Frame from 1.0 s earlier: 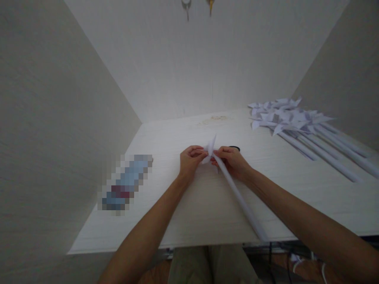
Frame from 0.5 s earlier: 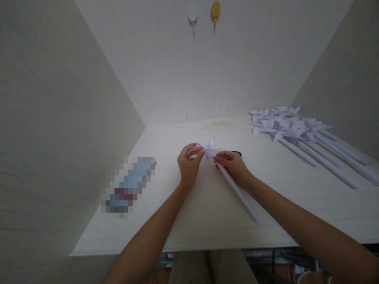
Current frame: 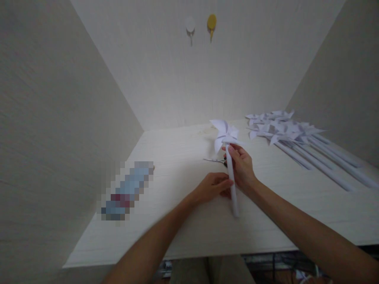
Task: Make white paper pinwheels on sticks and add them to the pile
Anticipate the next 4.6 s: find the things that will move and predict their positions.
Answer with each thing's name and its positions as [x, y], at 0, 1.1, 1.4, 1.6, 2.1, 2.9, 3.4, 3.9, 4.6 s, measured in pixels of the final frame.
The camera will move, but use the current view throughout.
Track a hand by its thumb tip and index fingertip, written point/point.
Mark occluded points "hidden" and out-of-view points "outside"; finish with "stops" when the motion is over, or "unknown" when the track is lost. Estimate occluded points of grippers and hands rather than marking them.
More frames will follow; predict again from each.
white paper pinwheel on a stick: [230, 164] [194, 146] [192, 149] [209, 136] [314, 119] [283, 156] [276, 159] stops
black-handled scissors: [222, 162] [222, 162] [222, 162] [222, 162] [222, 162] [222, 162] [222, 162] [223, 160] [207, 129]
left hand: [236, 180]/[232, 187] [210, 160]/[209, 160] [212, 161]/[208, 159] [211, 162]/[207, 159] [211, 165]/[209, 162] [210, 165]/[209, 162] [209, 165]/[209, 164] [209, 167]/[210, 165] [210, 170]/[212, 168]
right hand: [229, 148]/[228, 146] [210, 167]/[209, 168] [212, 166]/[212, 169] [232, 153]/[232, 157] [328, 137]/[329, 145] [313, 179]/[311, 180] [298, 175]/[297, 170] [232, 161]/[227, 159] [211, 129]/[211, 129]

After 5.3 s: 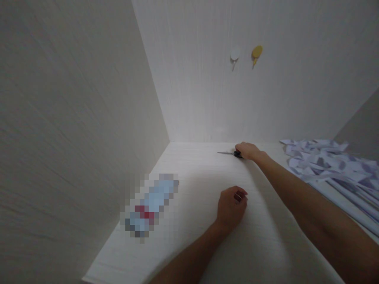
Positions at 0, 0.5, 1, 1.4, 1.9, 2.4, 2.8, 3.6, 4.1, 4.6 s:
left hand: [245, 199]/[248, 197] [243, 197]/[247, 196] [249, 198]/[243, 182] [251, 200]/[243, 183] [202, 233]/[204, 202] [144, 241]/[134, 216] [148, 241]/[143, 216] [149, 240]/[144, 216] [149, 241]/[141, 214] [149, 240]/[140, 214]
right hand: [240, 152]/[238, 152] [239, 152]/[237, 153] [260, 207]/[254, 188] [260, 207]/[255, 189] [305, 240]/[298, 200] [306, 263]/[293, 233] [308, 265]/[293, 237] [304, 263]/[294, 237] stops

